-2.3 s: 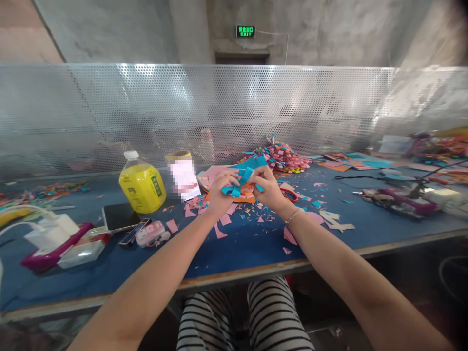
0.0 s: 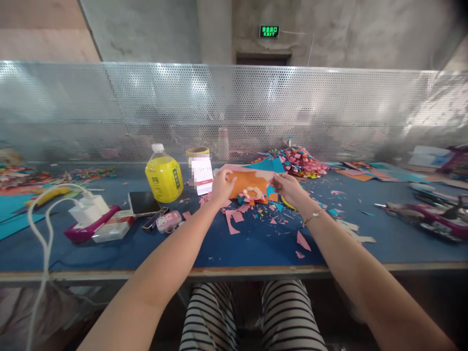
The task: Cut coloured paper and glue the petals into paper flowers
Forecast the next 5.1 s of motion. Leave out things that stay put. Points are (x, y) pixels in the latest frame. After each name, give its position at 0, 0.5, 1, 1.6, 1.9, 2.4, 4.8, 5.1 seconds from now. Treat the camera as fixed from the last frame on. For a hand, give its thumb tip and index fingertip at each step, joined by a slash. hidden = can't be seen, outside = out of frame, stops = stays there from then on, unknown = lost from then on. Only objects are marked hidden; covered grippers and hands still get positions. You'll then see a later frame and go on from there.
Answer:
left hand: (235, 178)/(234, 176) (254, 183)/(253, 182) (254, 184)/(256, 188) (231, 187)/(234, 190) (231, 187)/(236, 187) (242, 185)/(244, 188) (223, 208)/(225, 211) unknown
right hand: (271, 175)/(276, 178) (265, 182)/(261, 182) (266, 185)/(260, 185) (277, 178)/(274, 179) (276, 194)/(273, 194) (268, 190)/(264, 189) (256, 196)/(248, 200) (262, 194)/(255, 198)

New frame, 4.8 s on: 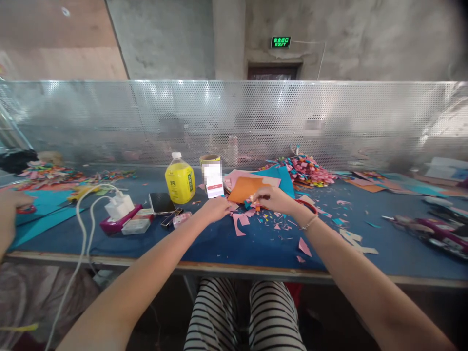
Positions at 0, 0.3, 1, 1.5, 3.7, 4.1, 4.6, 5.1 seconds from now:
right hand: (262, 202)/(254, 205) (267, 200)/(261, 203) (266, 205)/(259, 209) (241, 201)/(238, 201) unknown

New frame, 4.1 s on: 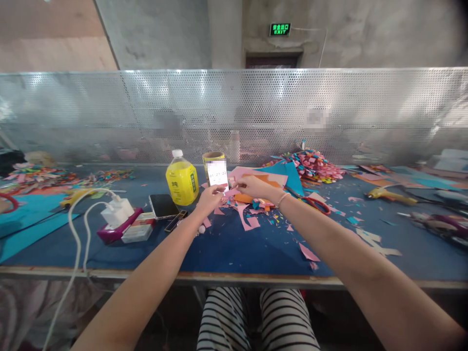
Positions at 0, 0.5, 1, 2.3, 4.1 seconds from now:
yellow hot glue gun: (382, 194) (382, 194) (382, 194) (382, 194) (312, 163)
small pink paper petal: hidden hidden hidden (270, 193) (255, 193)
left hand: (222, 195)/(226, 190) (228, 197)/(229, 201) (227, 196)/(228, 190) (268, 195)/(271, 188) (255, 191)/(246, 186)
right hand: (239, 188)/(237, 191) (240, 185)/(236, 185) (256, 169)/(251, 170) (275, 188)/(277, 186) (302, 175)/(306, 169)

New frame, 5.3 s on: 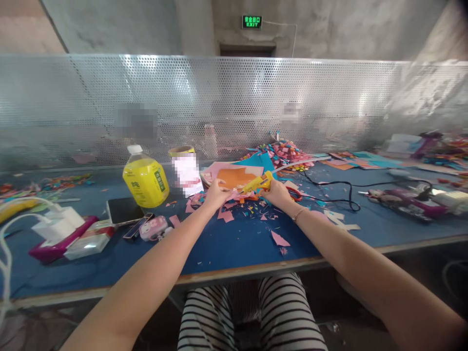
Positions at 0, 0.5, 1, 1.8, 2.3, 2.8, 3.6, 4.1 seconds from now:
yellow hot glue gun: (257, 182) (259, 180) (283, 178) (286, 181) stops
small pink paper petal: (233, 194) (233, 195) (229, 190) (244, 184) stops
left hand: (235, 191)/(225, 184) (236, 192)/(226, 184) (232, 186)/(223, 183) (243, 185)/(232, 184) (243, 185)/(232, 182) (243, 187)/(233, 182) stops
right hand: (262, 190)/(265, 187) (262, 190)/(265, 185) (282, 185)/(282, 180) (248, 191)/(247, 193) (247, 187)/(252, 188) stops

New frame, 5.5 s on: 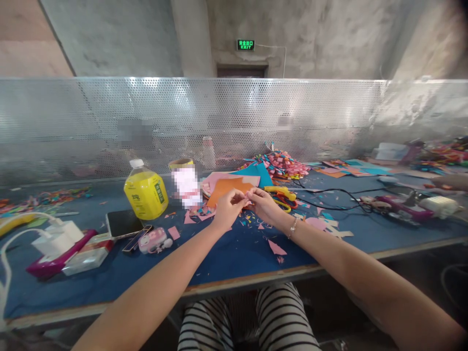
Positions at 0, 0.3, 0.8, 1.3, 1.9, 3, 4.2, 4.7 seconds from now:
yellow hot glue gun: (280, 191) (280, 191) (280, 191) (279, 190) (265, 172) (260, 180) stops
small pink paper petal: (248, 197) (247, 197) (241, 193) (238, 191) (237, 191) (239, 195) (239, 194) (236, 192)
left hand: (249, 198)/(245, 200) (248, 197)/(244, 201) (242, 197)/(237, 198) stops
right hand: (249, 194)/(251, 197) (249, 194)/(250, 197) (255, 195)/(257, 192) (275, 194)/(284, 195) (271, 186)/(277, 171) (269, 189)/(271, 185) stops

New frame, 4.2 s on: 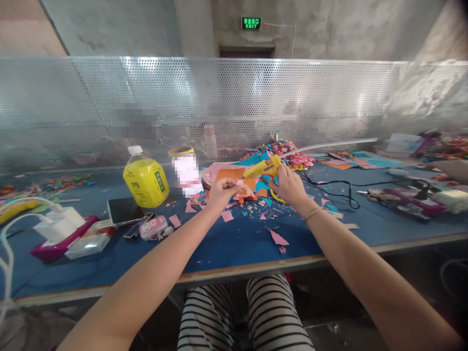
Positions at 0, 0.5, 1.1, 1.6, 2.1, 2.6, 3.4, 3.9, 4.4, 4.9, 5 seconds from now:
yellow hot glue gun: (263, 168) (263, 168) (310, 176) stops
small pink paper petal: (240, 183) (237, 181) (237, 176) (243, 171) (242, 172) (237, 175) (237, 176) (237, 177) (249, 171) (251, 179) (251, 178)
left hand: (242, 186)/(237, 186) (241, 185)/(235, 185) (239, 184)/(235, 181) (243, 189)/(243, 175) (244, 187)/(244, 178) (241, 181)/(239, 181) (241, 180)/(238, 182) (240, 181)/(237, 182) (238, 185)/(234, 182) (238, 196)/(235, 188) (238, 196)/(235, 186)
right hand: (272, 178)/(273, 174) (273, 178)/(273, 174) (323, 174)/(328, 167) (243, 175)/(248, 169) (247, 175)/(249, 174) (241, 180)/(244, 179) (241, 181)/(244, 179) (240, 181)/(242, 182) (250, 173)/(255, 177) (249, 183)/(252, 183) (250, 181)/(253, 182)

